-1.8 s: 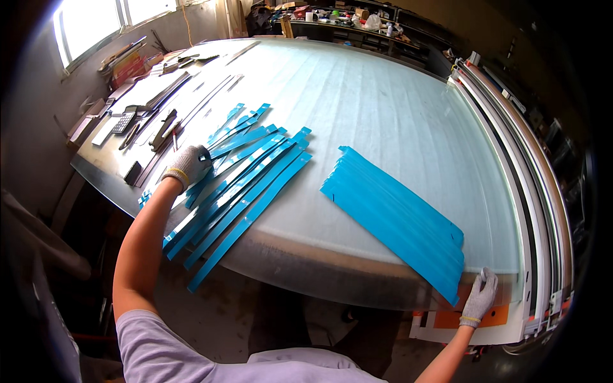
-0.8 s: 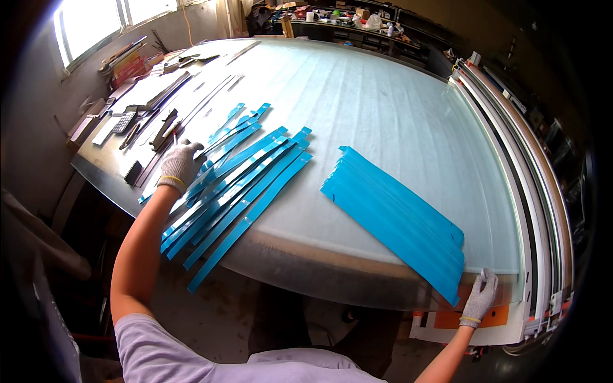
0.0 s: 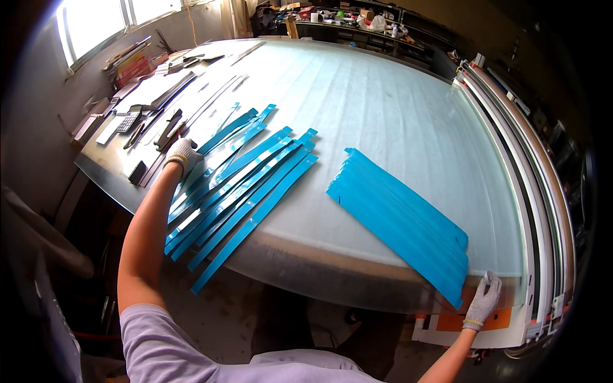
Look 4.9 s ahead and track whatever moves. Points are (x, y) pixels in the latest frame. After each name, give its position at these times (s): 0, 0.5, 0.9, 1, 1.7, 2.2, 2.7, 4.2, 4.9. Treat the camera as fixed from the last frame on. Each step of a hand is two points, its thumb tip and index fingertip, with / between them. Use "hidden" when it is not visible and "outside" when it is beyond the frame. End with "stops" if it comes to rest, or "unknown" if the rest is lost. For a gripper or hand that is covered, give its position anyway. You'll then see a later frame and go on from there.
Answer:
pile of taped blue strips: (239, 188) (238, 186) (240, 187) (239, 186) (239, 185) (238, 185) (239, 183) (237, 140) (237, 142)
left hand: (200, 158)/(194, 149) (201, 151)/(190, 141) (223, 165)/(215, 154) (220, 163)/(214, 158) (219, 152)/(214, 148) (225, 163)/(218, 158) (237, 166)/(231, 158) (230, 163)/(237, 146) (409, 312)/(428, 283)
right hand: (485, 282)/(490, 274) (484, 281)/(490, 275) (485, 282)/(490, 275) (484, 281)/(489, 275) (485, 281)/(490, 275) (486, 281)/(490, 274) (485, 281)/(489, 275) (484, 281)/(491, 275) (424, 305)/(446, 275)

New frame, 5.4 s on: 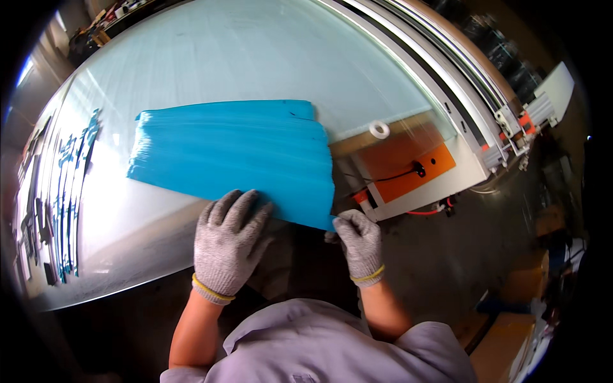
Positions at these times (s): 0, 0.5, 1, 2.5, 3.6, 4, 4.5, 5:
fanned stack of blue strips: (238, 155) (252, 151) (252, 151) (252, 151) (252, 151) (248, 147) (241, 138) (238, 138)
bundle of blue strips: hidden (251, 222) (252, 213) (252, 212) (236, 218) (231, 218) (226, 216) (216, 213)
left hand: (266, 236)/(268, 205) (260, 234)/(267, 217) (261, 231)/(262, 218) (262, 227)/(267, 216) (262, 230)/(275, 207) (263, 230)/(272, 219) (261, 223)/(271, 207) (261, 223)/(270, 203)
right hand: (337, 219)/(333, 224) (323, 233)/(324, 234) (320, 229)/(327, 230) (316, 235)/(322, 228) (322, 231)/(326, 227) (320, 207)/(324, 196) (347, 199)/(342, 170) (324, 195)/(313, 161)

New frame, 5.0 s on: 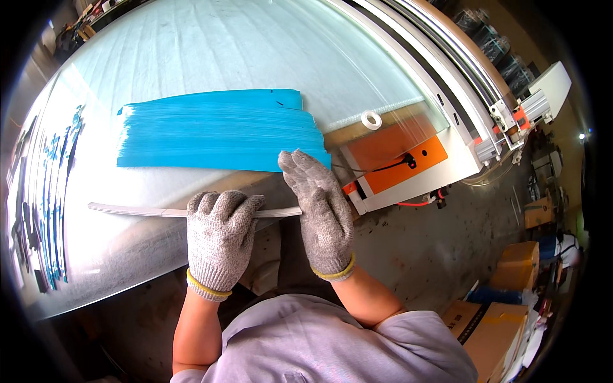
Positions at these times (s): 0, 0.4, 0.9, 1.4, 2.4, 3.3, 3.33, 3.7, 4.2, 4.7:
bundle of blue strips: (199, 213) (198, 212) (200, 212) (195, 213) (185, 211) (193, 228) (196, 229) (134, 208) (185, 88) (162, 215)
left hand: (248, 221)/(257, 199) (249, 220)/(258, 199) (242, 223)/(256, 197) (244, 217)/(257, 198) (245, 220)/(249, 206) (255, 272)/(249, 253) (255, 273)/(249, 252) (65, 188)/(90, 152) unknown
right hand: (314, 190)/(301, 154) (330, 139)/(314, 125) (316, 176)/(294, 153) (299, 176)/(278, 158) (272, 214)/(268, 201) (282, 241)/(284, 229) (286, 246)/(289, 235) (276, 255)/(267, 224) (239, 210)/(233, 188) (297, 216)/(293, 192)

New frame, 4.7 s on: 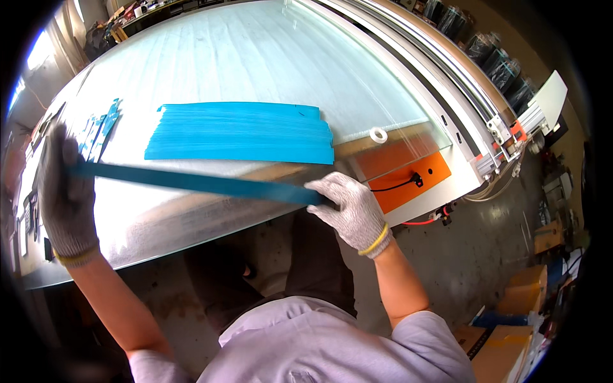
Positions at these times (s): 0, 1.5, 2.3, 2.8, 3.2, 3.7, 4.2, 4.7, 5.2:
bundle of blue strips: (203, 184) (246, 216) (249, 219) (249, 219) (249, 220) (250, 214) (257, 222) (257, 210) (243, 201)
left hand: (64, 162)/(67, 128) (297, 219)/(291, 212) (298, 220)/(292, 216) (297, 220)/(291, 215) (297, 223)/(292, 218) (293, 216)/(288, 214) (308, 226)/(303, 219) (298, 216)/(291, 215) (288, 205)/(300, 187)
right hand: (312, 207)/(310, 186) (329, 227)/(346, 191) (328, 232)/(347, 195) (326, 233)/(345, 196) (327, 233)/(345, 196) (336, 233)/(340, 208) (328, 209)/(349, 189) (349, 203)/(353, 180) (323, 198)/(324, 172)

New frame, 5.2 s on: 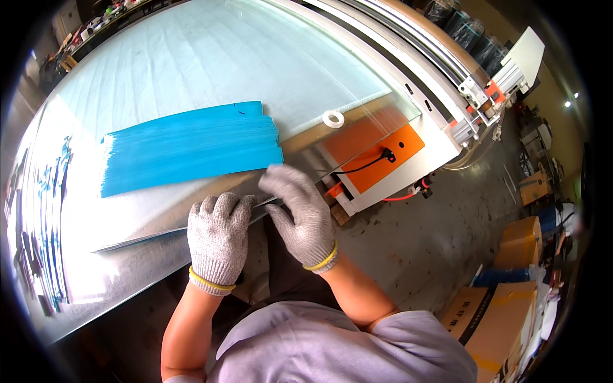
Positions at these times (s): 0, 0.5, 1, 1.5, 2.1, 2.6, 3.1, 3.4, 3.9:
bundle of blue strips: (192, 228) (191, 228) (183, 238) (189, 250) (178, 245) (173, 231) (164, 207) (174, 207) (184, 216)
small white tape roll: (333, 119) (333, 119) (333, 119) (333, 119) (335, 119) (314, 169) (281, 210) (280, 210) hidden
left hand: (242, 220)/(250, 198) (244, 220)/(250, 197) (247, 233)/(236, 231) (252, 249)/(245, 245) (235, 239)/(225, 245) (218, 225)/(213, 231) (214, 192)/(208, 206) (229, 195)/(224, 200) (243, 202)/(237, 215)
right hand: (278, 206)/(272, 178) (277, 209)/(274, 165) (274, 219)/(273, 212) (279, 236)/(280, 212) (334, 124)/(335, 113) (327, 181)/(324, 139) (290, 228)/(287, 176) (282, 224)/(280, 182) (271, 230)/(264, 222)

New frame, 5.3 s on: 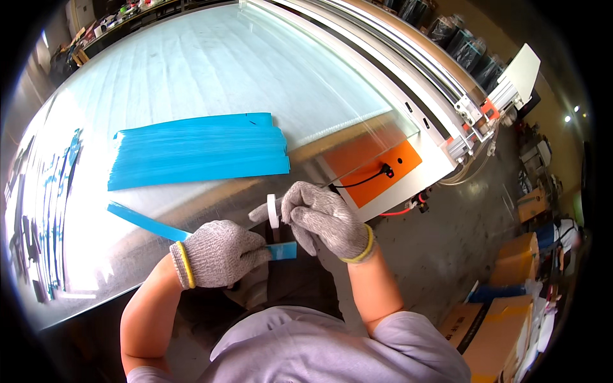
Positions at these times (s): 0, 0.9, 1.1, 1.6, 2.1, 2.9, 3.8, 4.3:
bundle of blue strips: (201, 243) (198, 237) (196, 235) (174, 236) (183, 236) (233, 244) (262, 169) (262, 171)
small white tape roll: (273, 211) hidden hidden hidden (277, 198) (388, 210) (280, 202) (218, 196)
left hand: (262, 252)/(251, 259) (259, 224)/(253, 218) (252, 235)/(248, 227) (201, 230)/(200, 225) (240, 223)/(230, 211) (189, 258)/(189, 241) (213, 214)/(216, 223) (222, 216)/(221, 219)
right hand: (292, 212)/(288, 220) (262, 232)/(268, 223) (260, 230)/(264, 223) (274, 193)/(277, 192) (266, 211)/(278, 176) (370, 218)/(393, 204) (228, 209)/(213, 187) (231, 203)/(235, 157)

